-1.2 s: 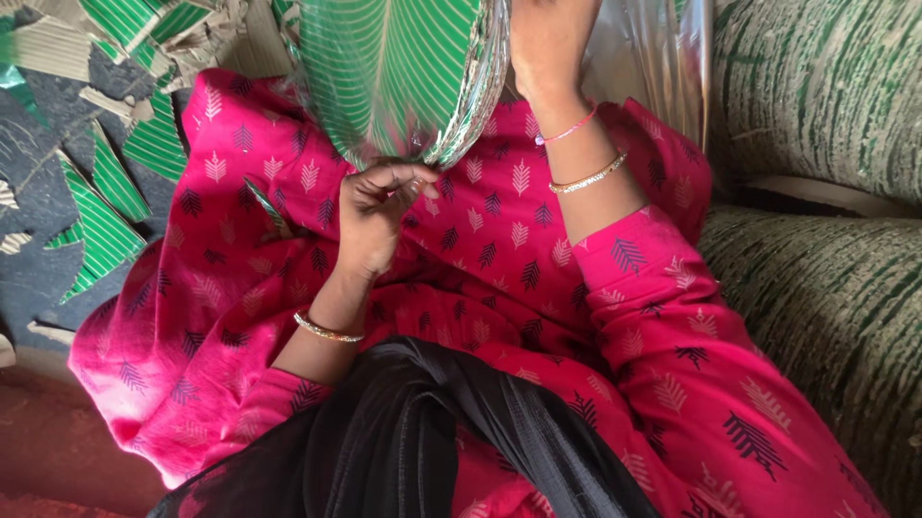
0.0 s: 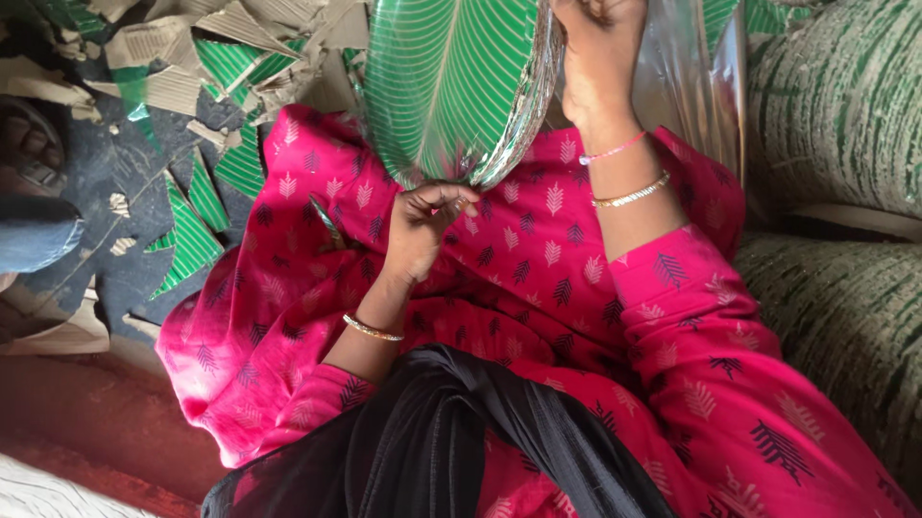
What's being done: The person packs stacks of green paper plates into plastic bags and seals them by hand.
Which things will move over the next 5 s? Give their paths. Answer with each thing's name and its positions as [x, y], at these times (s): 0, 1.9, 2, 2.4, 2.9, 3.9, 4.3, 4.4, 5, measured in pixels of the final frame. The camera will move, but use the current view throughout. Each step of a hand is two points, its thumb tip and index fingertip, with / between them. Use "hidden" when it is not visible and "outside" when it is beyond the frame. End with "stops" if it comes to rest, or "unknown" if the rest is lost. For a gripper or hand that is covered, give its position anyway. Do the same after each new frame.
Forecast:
stack of green paper plates in a clear plastic bag: [458, 79] [436, 105] [420, 107] [376, 98] [376, 72] [438, 49] [441, 45] [443, 47] [446, 53]
left hand: [463, 204]/[474, 198] [453, 209]/[462, 205] [447, 208]/[456, 205] [447, 218]/[460, 214] [444, 224]/[461, 221] [432, 216]/[441, 209] [429, 214]/[437, 207] [428, 210]/[436, 204] [451, 202]/[462, 192]

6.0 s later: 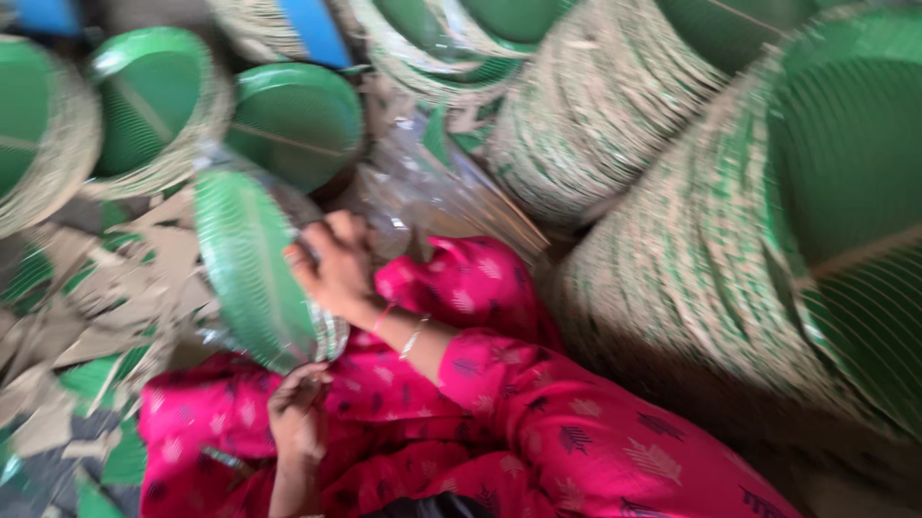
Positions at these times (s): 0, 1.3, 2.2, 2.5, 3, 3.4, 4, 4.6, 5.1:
stack of green paper plates in a clear plastic bag: [267, 266] [277, 281] [286, 286] [267, 271] [267, 275] [258, 293] [262, 319] [252, 294] [240, 294]
left hand: [314, 379]/[318, 364] [297, 381]/[298, 370] [283, 387]/[282, 379] [274, 385]/[271, 375] [256, 392]/[253, 378] [217, 401]/[211, 390] [181, 420]/[172, 412] [251, 387]/[243, 373] [262, 381]/[257, 371]
right hand: [289, 253]/[307, 242] [302, 273]/[310, 249] [316, 246]/[334, 232] [317, 270]/[301, 256] [309, 255]/[292, 260] [324, 281]/[314, 271] [322, 281]/[322, 273] [332, 242]/[335, 242] [320, 234]/[323, 237]

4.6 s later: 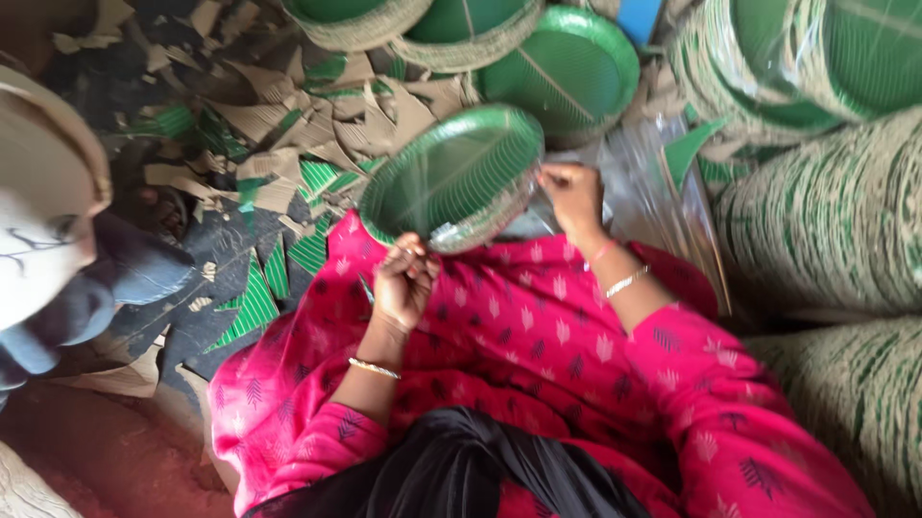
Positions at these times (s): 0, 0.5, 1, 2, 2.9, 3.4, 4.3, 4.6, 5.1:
stack of green paper plates in a clear plastic bag: [454, 178] [445, 173] [443, 173] [447, 176] [428, 173] [408, 184] [431, 351] [427, 355] [441, 340]
left hand: [411, 250]/[412, 236] [419, 251]/[421, 241] [417, 253]/[419, 244] [424, 251]/[429, 244] [387, 208]/[389, 195] [388, 153]/[398, 144] [458, 331]/[459, 253] [460, 317]/[458, 267] [470, 309]/[481, 299]
right hand: [537, 176]/[537, 178] [532, 164]/[530, 167] [541, 169]/[531, 176] [537, 185]/[557, 168] [508, 203]/[516, 172] [469, 218]/[481, 155] [442, 340]/[448, 311] [442, 316]/[447, 302] [474, 293]/[476, 283]

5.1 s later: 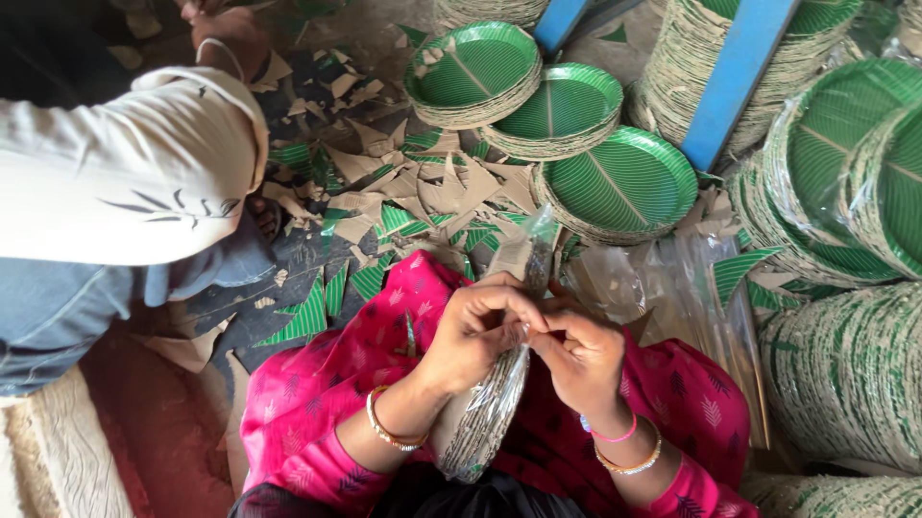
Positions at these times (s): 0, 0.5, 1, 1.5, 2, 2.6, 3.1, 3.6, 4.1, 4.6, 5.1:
stack of green paper plates in a clear plastic bag: [494, 360] [497, 354] [487, 357] [489, 352] [481, 343] [496, 312] [514, 311] [519, 313] [520, 314] [521, 314] [531, 315]
left hand: [525, 337]/[538, 328] [489, 389]/[495, 401] [516, 358]/[554, 306] [525, 330]/[535, 319] [501, 319]/[510, 300] [502, 295]/[517, 262] [522, 303]/[531, 274] [522, 299]/[541, 281] [549, 299]/[549, 278] [533, 302]/[527, 268] [558, 322]/[556, 300]
right hand: [528, 331]/[533, 321] [550, 313]/[549, 311] [529, 335]/[525, 340] [539, 333]/[532, 332] [516, 334]/[522, 325] [553, 282]/[558, 287] [543, 294]/[546, 300] [548, 312]/[551, 305] [572, 296]/[576, 292] [558, 303]/[566, 305] [608, 301]/[602, 318]

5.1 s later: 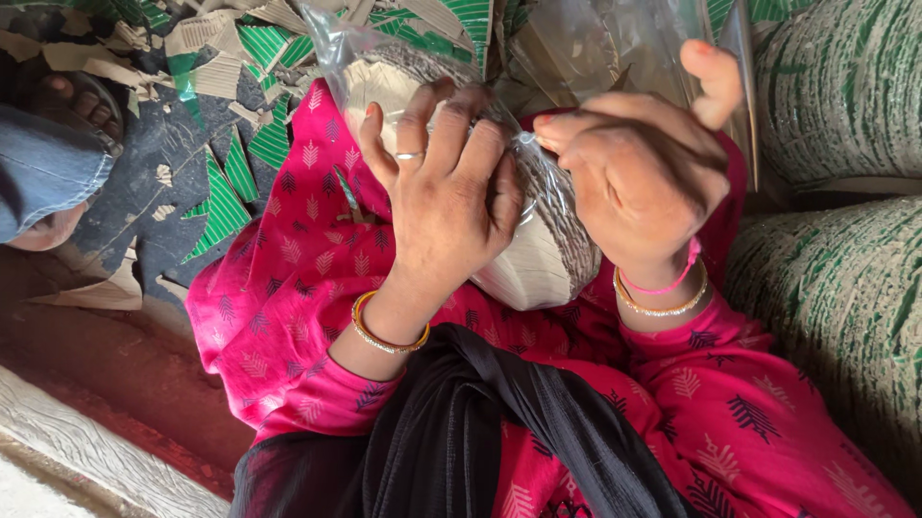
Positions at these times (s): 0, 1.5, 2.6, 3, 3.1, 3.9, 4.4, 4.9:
left hand: [507, 160]/[495, 130] [496, 212]/[501, 175] [505, 171]/[521, 131] [497, 175]/[517, 136] [495, 177]/[508, 142] [492, 160]/[500, 116] [500, 146]/[510, 120] [493, 150]/[512, 137]
right hand: [573, 117]/[567, 152] [548, 169]/[590, 181] [585, 159]/[609, 125] [567, 148]/[562, 134] [560, 155]/[552, 142] [545, 150]/[540, 135] [543, 161]/[539, 138] [534, 141]/[547, 122]

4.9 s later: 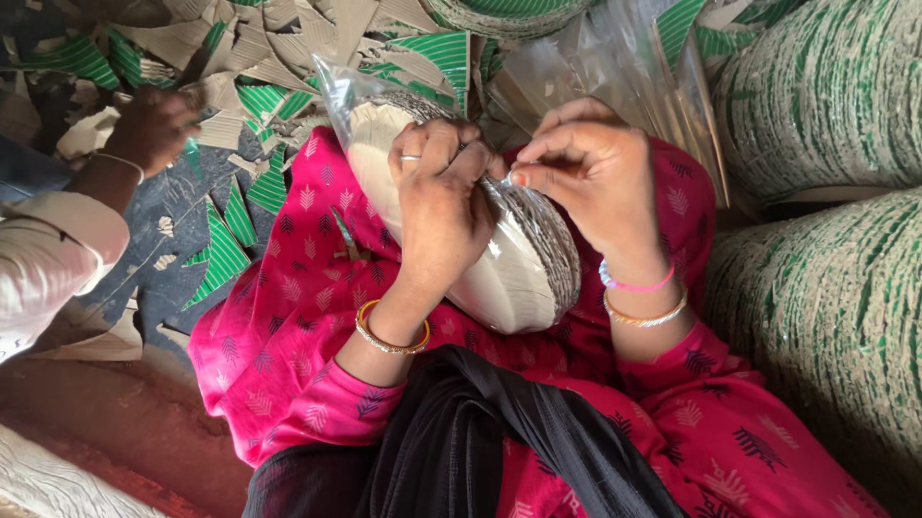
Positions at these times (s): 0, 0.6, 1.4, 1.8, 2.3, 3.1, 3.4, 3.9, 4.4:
stack of green paper plates in a clear plastic bag: [461, 209] [460, 211] [460, 208] [464, 218] [458, 218] [456, 218] [468, 225] [474, 220] [496, 198]
left hand: [478, 184]/[494, 171] [479, 176]/[490, 162] [478, 163]/[491, 143] [469, 177]/[485, 149] [462, 146]/[427, 83] [474, 149]/[465, 94] [467, 169]/[458, 105] [492, 168]/[471, 105] [553, 175]/[531, 117]
right hand: [515, 173]/[526, 156] [515, 158]/[527, 130] [518, 144]/[513, 126] [517, 181]/[506, 139] [490, 254]/[491, 141] [481, 188]/[480, 165] [489, 174]/[481, 154] [499, 156]/[472, 112] [545, 143]/[524, 89]

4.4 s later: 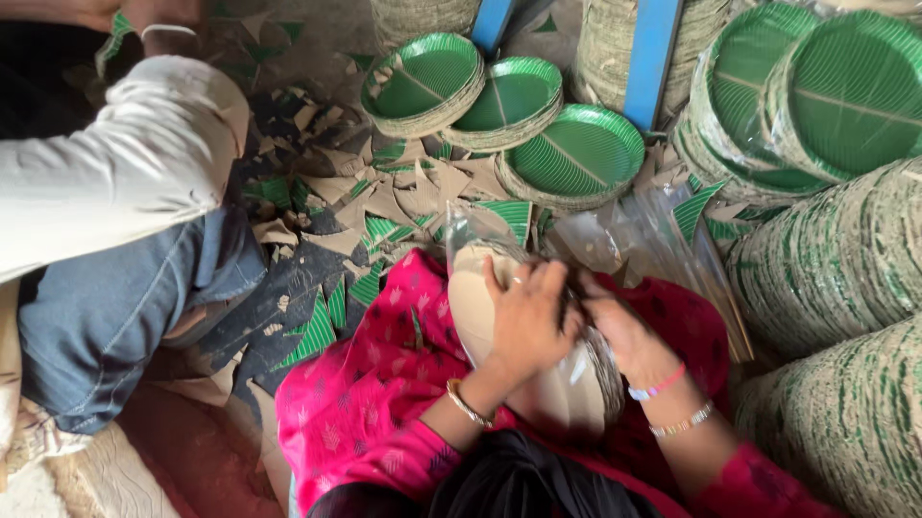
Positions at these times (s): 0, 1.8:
stack of green paper plates in a clear plastic bag: [533, 337] [481, 354]
left hand: [575, 315]/[563, 276] [262, 275]/[272, 257]
right hand: [573, 309]/[560, 273] [569, 402]/[546, 356]

